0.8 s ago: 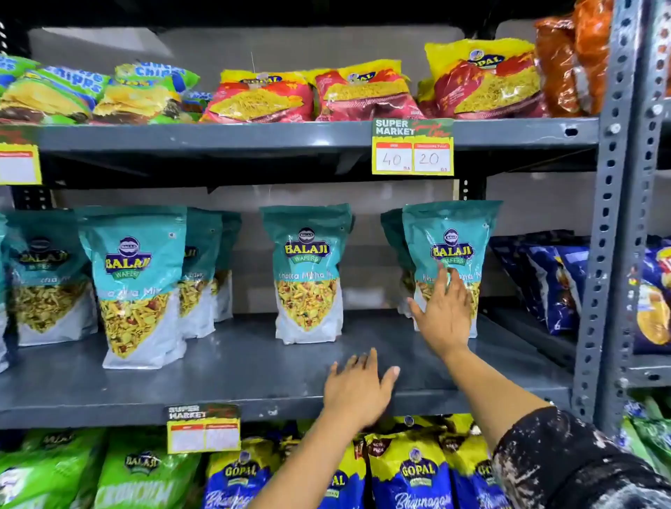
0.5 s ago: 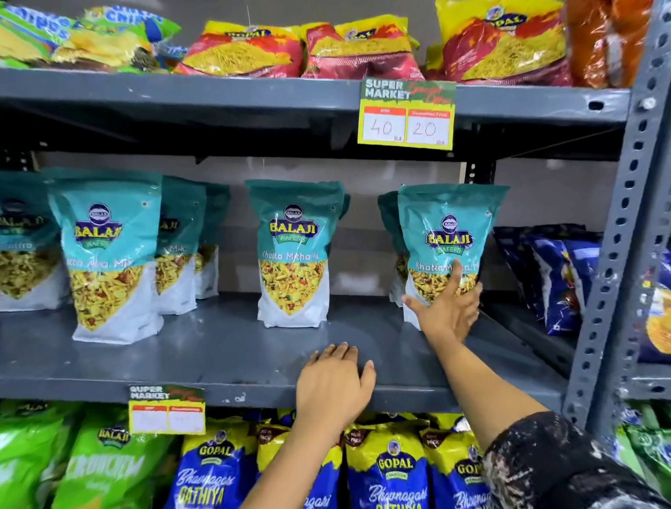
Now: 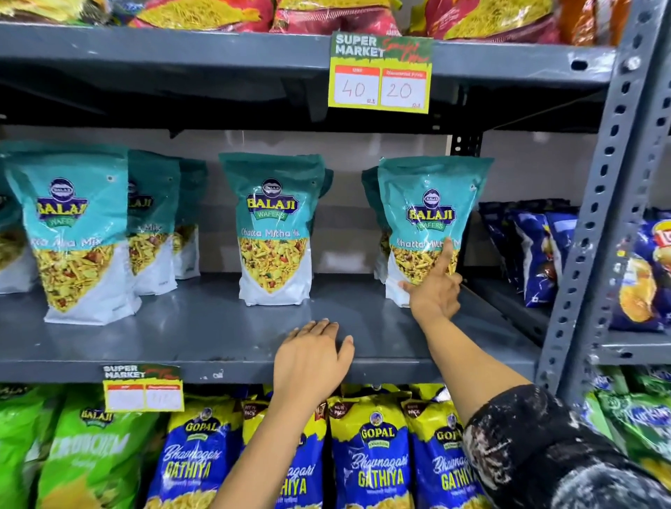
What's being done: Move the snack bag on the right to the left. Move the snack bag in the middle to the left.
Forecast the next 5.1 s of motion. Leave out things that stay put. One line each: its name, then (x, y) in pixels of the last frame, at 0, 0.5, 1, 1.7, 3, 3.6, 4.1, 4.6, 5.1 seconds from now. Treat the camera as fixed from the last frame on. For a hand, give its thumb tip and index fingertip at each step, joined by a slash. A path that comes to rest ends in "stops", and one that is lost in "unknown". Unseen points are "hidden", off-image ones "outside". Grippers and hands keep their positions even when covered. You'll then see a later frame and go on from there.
teal Balaji snack bag: (428, 231) (440, 240) (456, 246) stops
teal Balaji snack bag: (274, 229) (274, 229) (274, 229) (274, 229) (267, 229) (260, 238) (260, 242) stops
left hand: (346, 338)/(332, 322) (348, 337)/(334, 319) (348, 339)/(333, 320) (295, 336)/(283, 316) (213, 332)/(215, 311) (211, 332)/(214, 312) (212, 333)/(214, 312) (211, 332)/(215, 312) (147, 343)/(167, 322)
right hand: (402, 285)/(451, 241) (410, 303)/(470, 252) (419, 317)/(491, 261) (359, 300)/(414, 263) (239, 293)/(277, 236) (229, 310)/(270, 245) (226, 320)/(268, 252) (224, 322)/(266, 253) (108, 339)/(159, 275)

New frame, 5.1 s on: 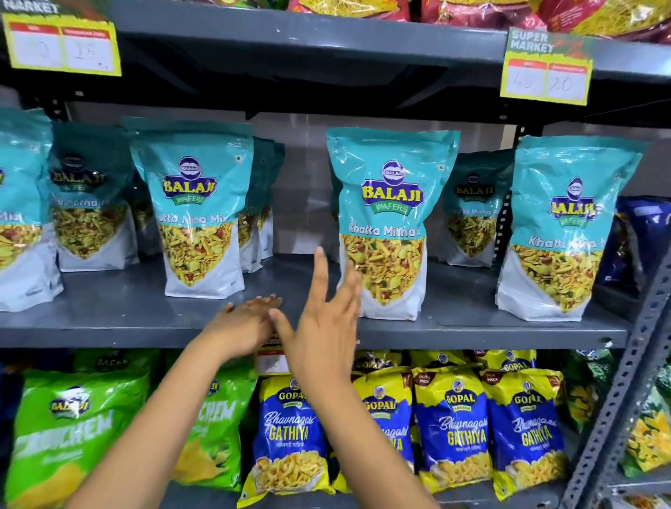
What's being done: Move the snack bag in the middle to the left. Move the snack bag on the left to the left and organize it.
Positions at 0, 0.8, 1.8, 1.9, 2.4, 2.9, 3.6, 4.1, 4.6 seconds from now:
teal Balaji snack bag: (196, 210) (200, 208) (185, 214) (184, 214) (173, 214) (184, 212) (188, 212) (189, 212) (169, 216)
left hand: (278, 314)/(283, 296) (112, 304)/(118, 291) (111, 303)/(116, 297) (110, 303)/(117, 297) (112, 302)/(118, 301) (113, 302)/(120, 296) (113, 303)/(120, 292) stops
right hand: (271, 307)/(323, 248) (152, 273)/(198, 214) (141, 304)/(172, 228) (138, 307)/(169, 230) (116, 314)/(163, 255) (133, 323)/(181, 285) (134, 315)/(183, 280) (135, 315)/(184, 279) (117, 316)/(170, 274)

